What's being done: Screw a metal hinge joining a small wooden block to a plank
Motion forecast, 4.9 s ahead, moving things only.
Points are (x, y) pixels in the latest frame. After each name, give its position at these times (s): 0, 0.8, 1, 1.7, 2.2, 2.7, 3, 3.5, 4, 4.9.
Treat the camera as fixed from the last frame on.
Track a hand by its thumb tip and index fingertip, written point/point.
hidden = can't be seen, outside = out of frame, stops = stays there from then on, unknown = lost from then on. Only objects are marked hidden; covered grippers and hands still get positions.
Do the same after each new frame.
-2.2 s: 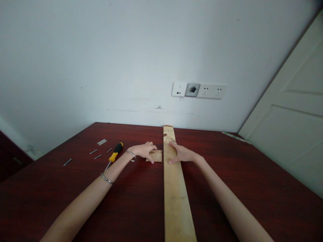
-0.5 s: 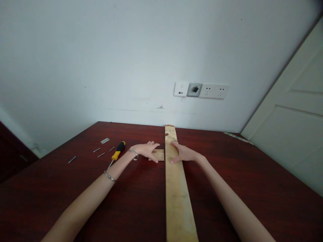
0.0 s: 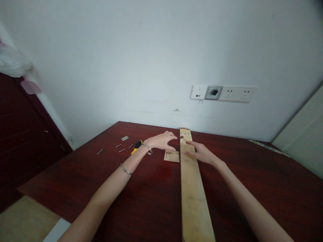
small metal hinge: (125, 138) (124, 139) (124, 139) (124, 138) (132, 133) (177, 141) (184, 146) (184, 147) (186, 146) (186, 142)
left hand: (175, 152)/(178, 141) (119, 142)/(126, 138) (119, 142)/(126, 138) (122, 141)/(126, 139) (130, 137)/(134, 132) (174, 147)/(176, 139) (181, 151)/(183, 144) (181, 152)/(181, 145) (186, 152)/(188, 144) (183, 148)/(185, 139)
right hand: (186, 152)/(185, 142) (186, 150)/(183, 147) (186, 150)/(183, 148) (187, 151)/(184, 148) (188, 150)/(185, 147) (185, 143)/(184, 137) (184, 144)/(184, 138) (183, 147)/(182, 140) (186, 146)/(184, 138) (185, 143)/(188, 141)

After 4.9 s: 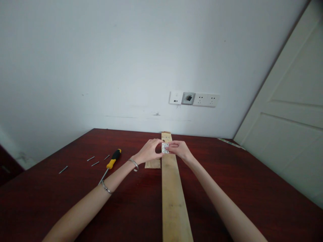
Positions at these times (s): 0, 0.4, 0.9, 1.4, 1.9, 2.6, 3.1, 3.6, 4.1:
left hand: (163, 154)/(165, 145) (164, 153)/(166, 143) (167, 154)/(170, 145) (165, 153)/(169, 142) (164, 148)/(166, 142) (166, 146)/(166, 148) (165, 147)/(166, 148) (164, 145)/(165, 145) (163, 144)/(165, 145)
right hand: (165, 149)/(167, 146) (165, 147)/(165, 145) (165, 148)/(166, 147) (166, 146)/(166, 146) (167, 146)/(168, 145) (168, 141)/(169, 143) (169, 144)/(166, 141) (169, 142)/(167, 142) (165, 145)/(164, 148)

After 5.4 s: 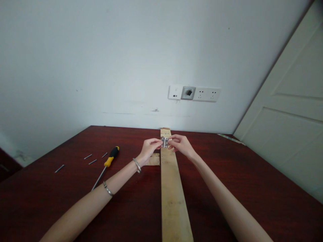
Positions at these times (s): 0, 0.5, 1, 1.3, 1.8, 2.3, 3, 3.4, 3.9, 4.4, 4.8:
small metal hinge: (165, 143) (164, 141) (164, 142) (164, 142) (164, 144) (163, 145) (161, 158) stops
left hand: (163, 142)/(164, 143) (162, 142)/(163, 142) (163, 142)/(163, 143) (164, 143)/(164, 143) (164, 154)/(167, 138) (161, 151)/(165, 141) (161, 164)/(161, 157) stops
right hand: (168, 141)/(168, 140) (165, 149)/(164, 137) (166, 148)/(165, 138) (167, 148)/(165, 139) (165, 149)/(163, 139) (165, 151)/(163, 142) (162, 164)/(162, 155) stops

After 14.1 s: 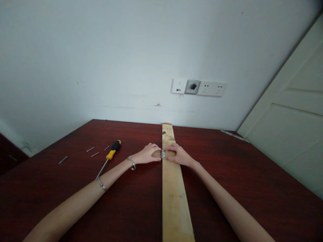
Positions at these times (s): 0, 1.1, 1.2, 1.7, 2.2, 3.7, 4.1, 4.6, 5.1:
silver screw: (106, 148) (106, 148) (106, 148) (106, 148) (106, 148) (106, 148) (106, 149) (106, 148) (143, 128)
left hand: (161, 160)/(162, 153) (162, 159)/(163, 152) (162, 160)/(163, 153) (161, 160)/(162, 152) (161, 160)/(162, 153) (99, 146)/(99, 147) (106, 148)/(104, 150) (104, 149)/(103, 150) (139, 130)/(139, 131)
right hand: (165, 158)/(163, 150) (165, 158)/(164, 151) (165, 158)/(164, 151) (165, 158)/(164, 151) (165, 158)/(164, 151) (169, 148)/(166, 146) (169, 148)/(166, 147) (170, 148)/(167, 145) (170, 144)/(167, 143)

